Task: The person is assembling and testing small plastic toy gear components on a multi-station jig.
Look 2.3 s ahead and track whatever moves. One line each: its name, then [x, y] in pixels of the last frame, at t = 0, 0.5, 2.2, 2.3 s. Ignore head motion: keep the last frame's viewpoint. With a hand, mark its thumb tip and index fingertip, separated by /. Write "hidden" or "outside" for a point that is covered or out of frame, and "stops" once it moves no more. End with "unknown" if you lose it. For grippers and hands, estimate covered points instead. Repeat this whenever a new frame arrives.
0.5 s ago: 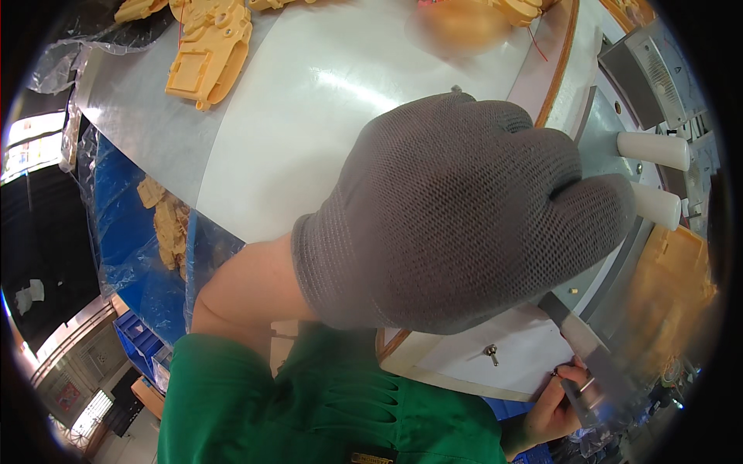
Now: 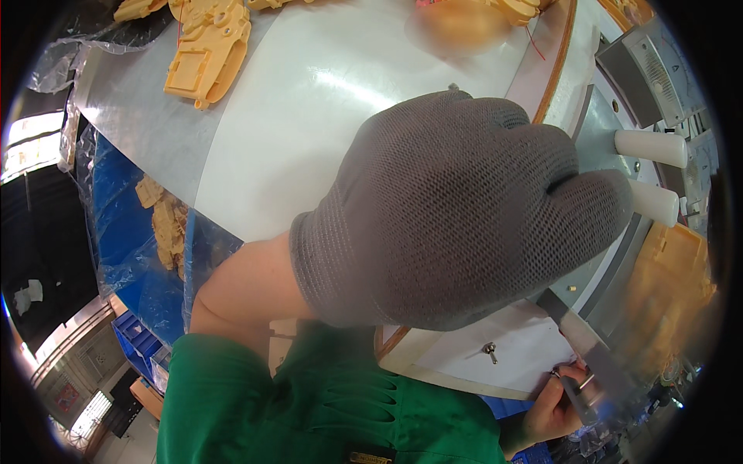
left hand: [457, 120]/[467, 71] [455, 111]/[452, 55] [499, 144]/[454, 34] [505, 148]/[461, 36]
right hand: [564, 377]/[569, 370] [553, 384]/[559, 376] [516, 403]/[540, 394] [521, 413]/[545, 399]

